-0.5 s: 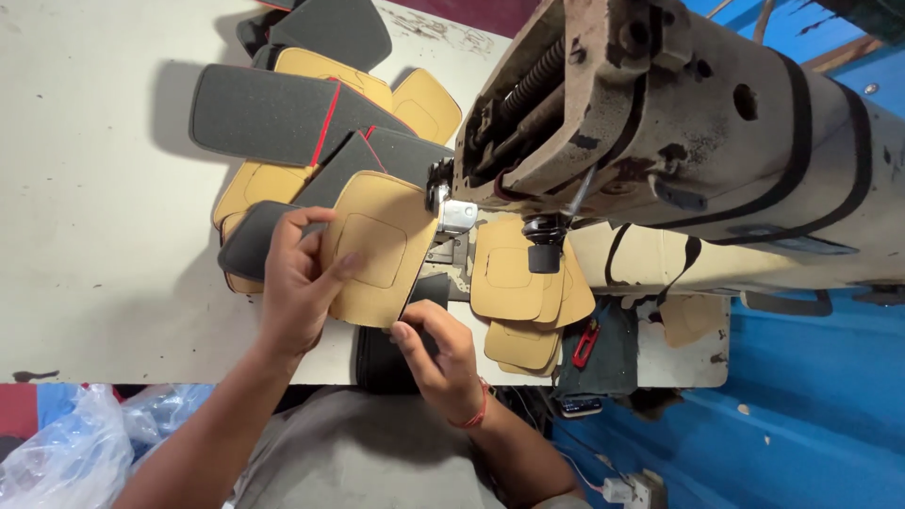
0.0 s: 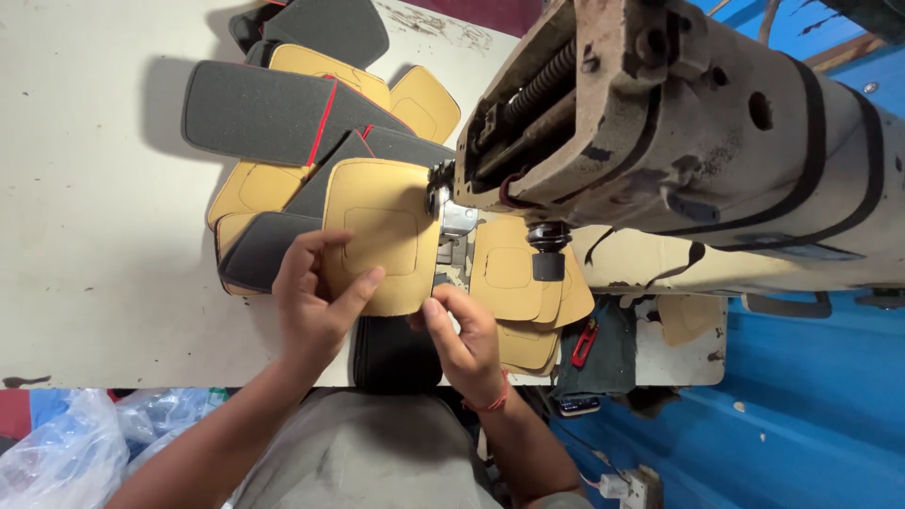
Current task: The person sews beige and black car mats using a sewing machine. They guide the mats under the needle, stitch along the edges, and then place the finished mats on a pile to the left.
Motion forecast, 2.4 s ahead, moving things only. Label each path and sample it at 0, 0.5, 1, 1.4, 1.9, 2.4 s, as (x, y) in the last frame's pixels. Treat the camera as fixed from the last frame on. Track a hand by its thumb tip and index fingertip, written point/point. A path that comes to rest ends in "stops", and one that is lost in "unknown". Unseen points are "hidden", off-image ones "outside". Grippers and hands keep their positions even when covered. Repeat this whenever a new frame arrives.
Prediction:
beige mat with black backing: (379, 238) (388, 174) (389, 152) (389, 167) stops
beige mat panel: (506, 269) (506, 269) (506, 269) (506, 269) (501, 266) (571, 303)
left hand: (376, 274)/(349, 238) (390, 211)/(358, 174) (392, 186)/(360, 151) (376, 200)/(341, 177) (404, 325)/(399, 281) (402, 323)/(407, 311)
right hand: (429, 303)/(417, 314) (559, 296)/(565, 286) (697, 298)/(744, 294) (600, 281)/(621, 273) (501, 293)/(511, 290) (578, 326)/(582, 295)

